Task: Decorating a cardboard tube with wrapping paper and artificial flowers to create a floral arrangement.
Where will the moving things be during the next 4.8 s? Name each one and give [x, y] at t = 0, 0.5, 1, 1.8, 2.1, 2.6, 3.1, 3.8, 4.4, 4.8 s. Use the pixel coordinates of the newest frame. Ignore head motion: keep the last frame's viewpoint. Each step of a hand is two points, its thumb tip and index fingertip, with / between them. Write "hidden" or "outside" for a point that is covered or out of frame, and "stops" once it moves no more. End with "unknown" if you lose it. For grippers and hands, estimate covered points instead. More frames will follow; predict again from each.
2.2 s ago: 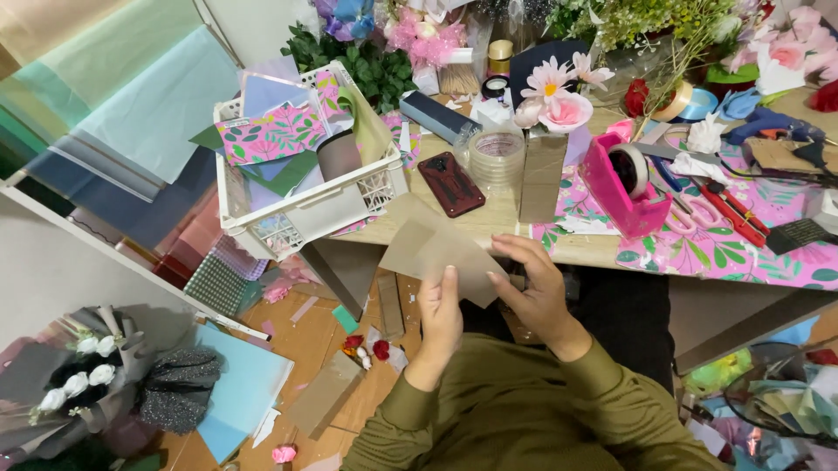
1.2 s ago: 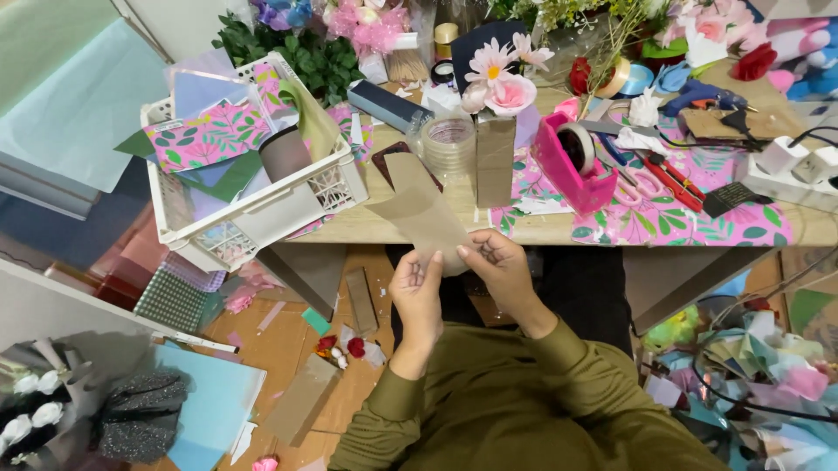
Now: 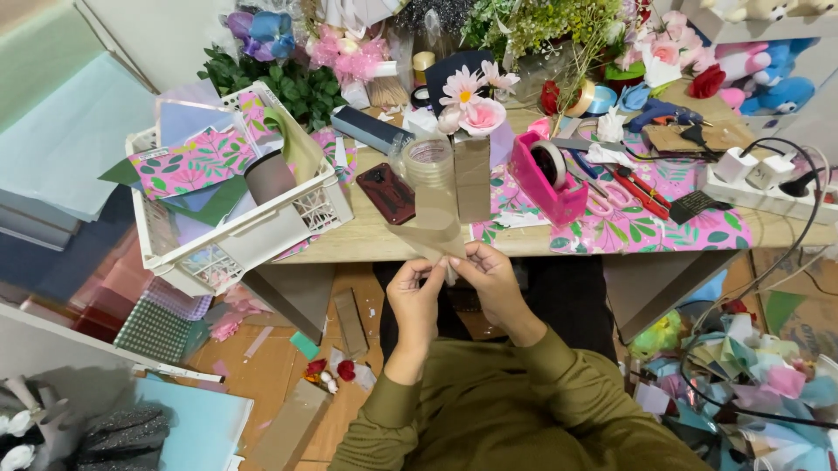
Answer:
translucent tan wrapping paper: [435, 226] [449, 222] [479, 210] [502, 189] [582, 167] [550, 113] [582, 144] [571, 154] [569, 158] [566, 160]
cardboard tube with pink flowers: [471, 147] [471, 147] [471, 147] [471, 147] [471, 147] [479, 195] [454, 150] [444, 139] stops
left hand: [447, 261]/[444, 263] [461, 260]/[456, 260] [455, 248]/[454, 248] [456, 232]/[445, 214] [480, 176]/[430, 145] [490, 219]/[464, 197] [460, 168]/[437, 146] [457, 179]/[427, 146] stops
right hand: [445, 257]/[446, 256] [463, 254]/[460, 255] [472, 250]/[476, 253] [497, 231]/[501, 234] [559, 213]/[562, 216] [530, 165]/[535, 165] [559, 184]/[564, 188] [548, 196]/[555, 199] [547, 200]/[553, 202] [544, 202]/[551, 203]

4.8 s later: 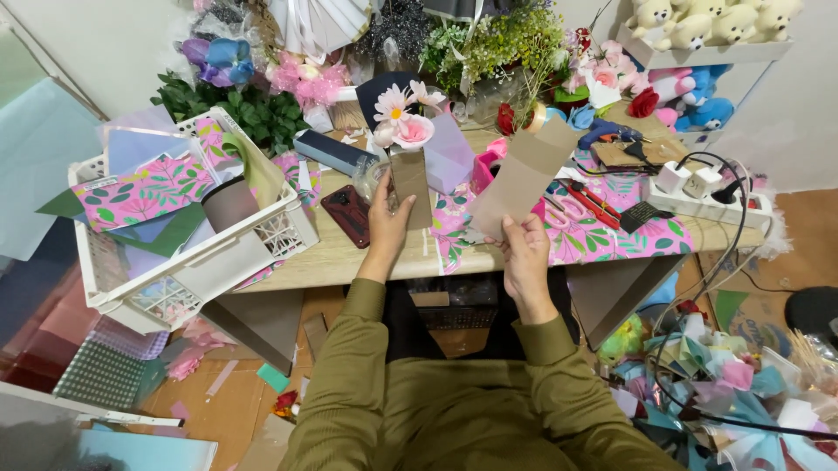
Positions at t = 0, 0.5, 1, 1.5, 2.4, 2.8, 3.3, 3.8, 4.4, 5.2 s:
translucent tan wrapping paper: [524, 177] [512, 183] [492, 195] [491, 199] [487, 200] [490, 196] [488, 193] [493, 193] [481, 134] [488, 120]
cardboard tube with pink flowers: [407, 157] [412, 160] [412, 160] [412, 160] [412, 160] [412, 160] [412, 160] [412, 160] [407, 157] [425, 183]
left hand: [418, 198]/[392, 167] [405, 196]/[375, 175] [459, 232]/[455, 221] [457, 237]/[455, 227] [463, 236]/[461, 230] [467, 239]/[464, 232] [466, 244]/[466, 236] [462, 241]/[463, 233] [427, 184]/[375, 161] [447, 203]/[412, 178]
right hand: [506, 217]/[513, 218] [498, 222]/[503, 223] [474, 237]/[477, 232] [474, 241]/[475, 239] [470, 238]/[472, 242] [473, 238]/[472, 240] [476, 237]/[473, 237] [477, 238]/[473, 238] [466, 173]/[466, 172] [467, 164]/[468, 164]

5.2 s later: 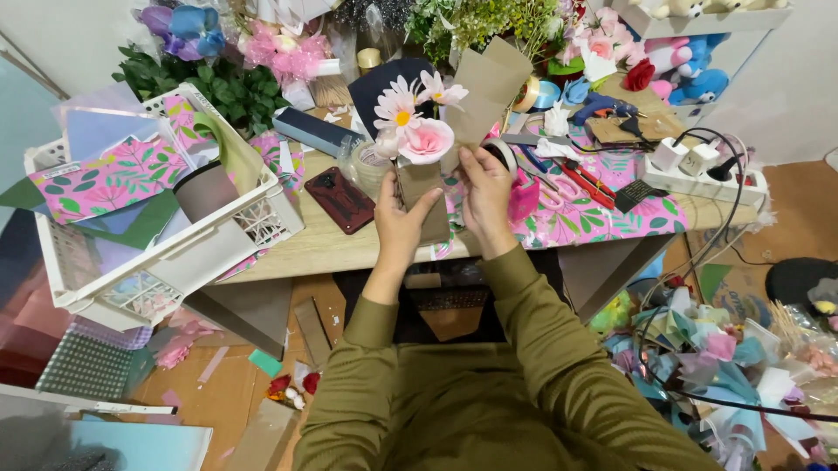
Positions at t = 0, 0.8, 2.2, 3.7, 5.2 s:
translucent tan wrapping paper: [484, 98] [490, 101] [485, 199] [458, 227] [450, 230]
cardboard tube with pink flowers: [419, 170] [438, 189] [514, 231] [541, 238] [535, 233]
pink tape dispenser: [516, 187] [516, 187] [516, 187] [516, 187] [520, 167]
left hand: [442, 190]/[403, 164] [462, 210]/[421, 188] [503, 269]/[498, 255] [531, 218]/[519, 223] [519, 224]/[515, 195]
right hand: [462, 147]/[463, 147] [466, 170]/[466, 166] [522, 237]/[521, 203] [533, 222]/[525, 217] [521, 201]/[526, 186]

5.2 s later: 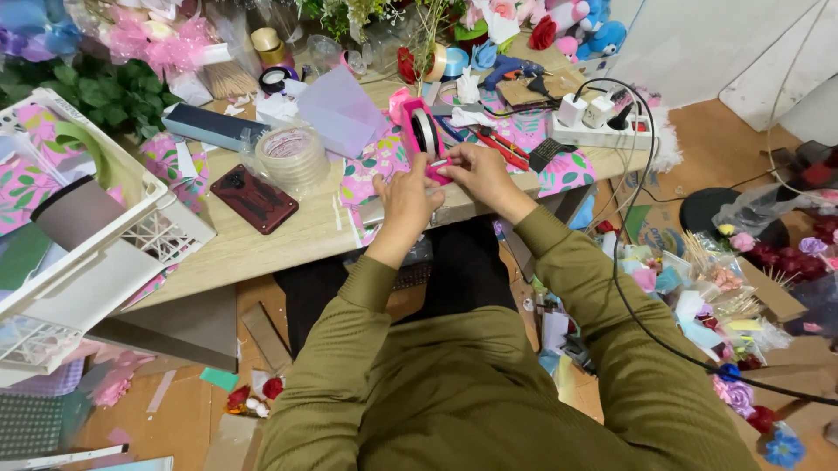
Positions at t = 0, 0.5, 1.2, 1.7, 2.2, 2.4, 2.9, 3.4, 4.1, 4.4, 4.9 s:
right hand: [439, 173]/[442, 157] [439, 173]/[439, 157] [431, 154]/[449, 167] [430, 153]/[436, 159] [441, 171]/[445, 177] [452, 193]/[456, 198] [452, 223]/[455, 230] [445, 218]/[455, 219] [441, 209]/[441, 196] [440, 210]/[440, 188] [445, 215]/[438, 186]

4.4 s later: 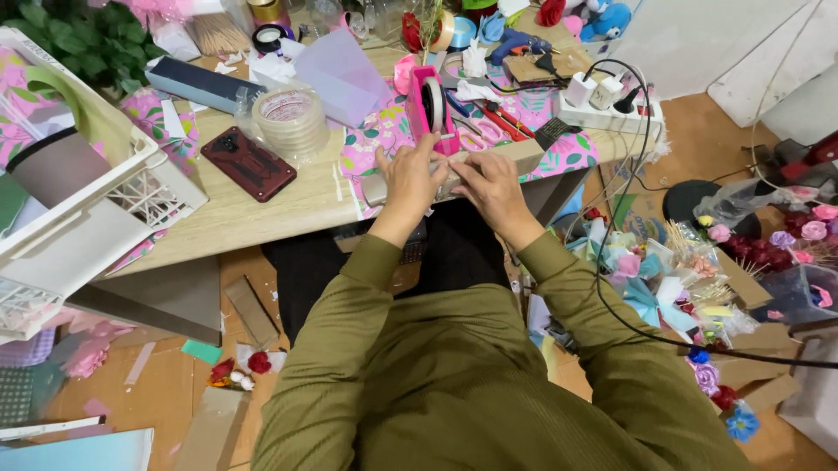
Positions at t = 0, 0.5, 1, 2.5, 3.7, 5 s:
translucent tan wrapping paper: [376, 188] [376, 188] [374, 188] [428, 174] [436, 192] [444, 53]
cardboard tube with pink flowers: [453, 175] [454, 175] [455, 179] [462, 182] [471, 197] [463, 162]
pink tape dispenser: [432, 109] [432, 109] [432, 109] [437, 103] [456, 102] [443, 175]
left hand: [443, 166]/[439, 142] [443, 170]/[440, 143] [442, 171]/[442, 144] [439, 139]/[435, 141] [457, 144]/[447, 149] [402, 188]/[395, 184]
right hand: [450, 187]/[451, 164] [455, 192]/[450, 161] [457, 193]/[451, 164] [464, 187]/[459, 166] [481, 207]/[477, 185] [478, 178]/[465, 161]

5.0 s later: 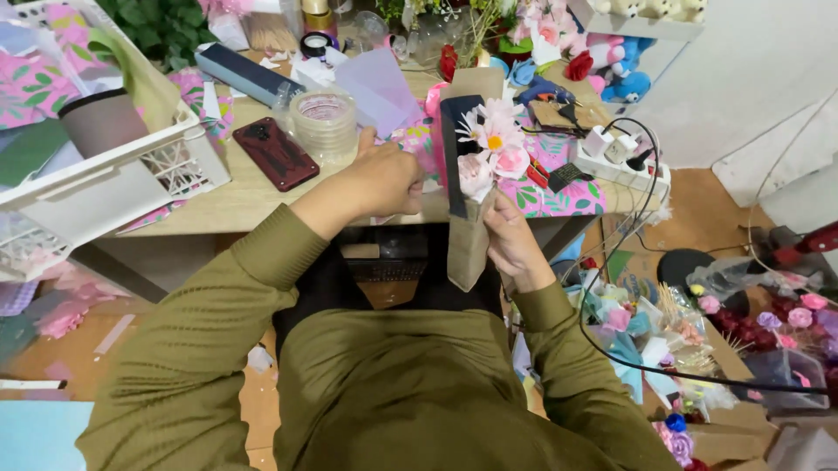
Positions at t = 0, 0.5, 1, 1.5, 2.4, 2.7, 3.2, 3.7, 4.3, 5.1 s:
translucent tan wrapping paper: [474, 89] [453, 74] [455, 83] [474, 78] [356, 140] [359, 159] [371, 172] [375, 172] [372, 172] [385, 176]
cardboard tube with pink flowers: [474, 190] [448, 180] [428, 185] [432, 183] [376, 231] [383, 250] [391, 257] stops
left hand: [413, 204]/[407, 199] [408, 198]/[400, 190] [401, 190]/[393, 190] [417, 208]/[411, 186] [377, 214]/[386, 198] [373, 222]/[398, 215] [380, 236]/[405, 231] [382, 231]/[415, 237] [378, 231]/[414, 240] [390, 243]/[405, 234]
right hand: [486, 208]/[476, 190] [456, 196]/[459, 176] [428, 202]/[445, 176] [428, 197]/[448, 173] [375, 260]/[404, 213] [395, 234]/[413, 184] [404, 232]/[408, 217] [403, 236]/[410, 221] [405, 230]/[409, 219] [400, 245]/[414, 224]

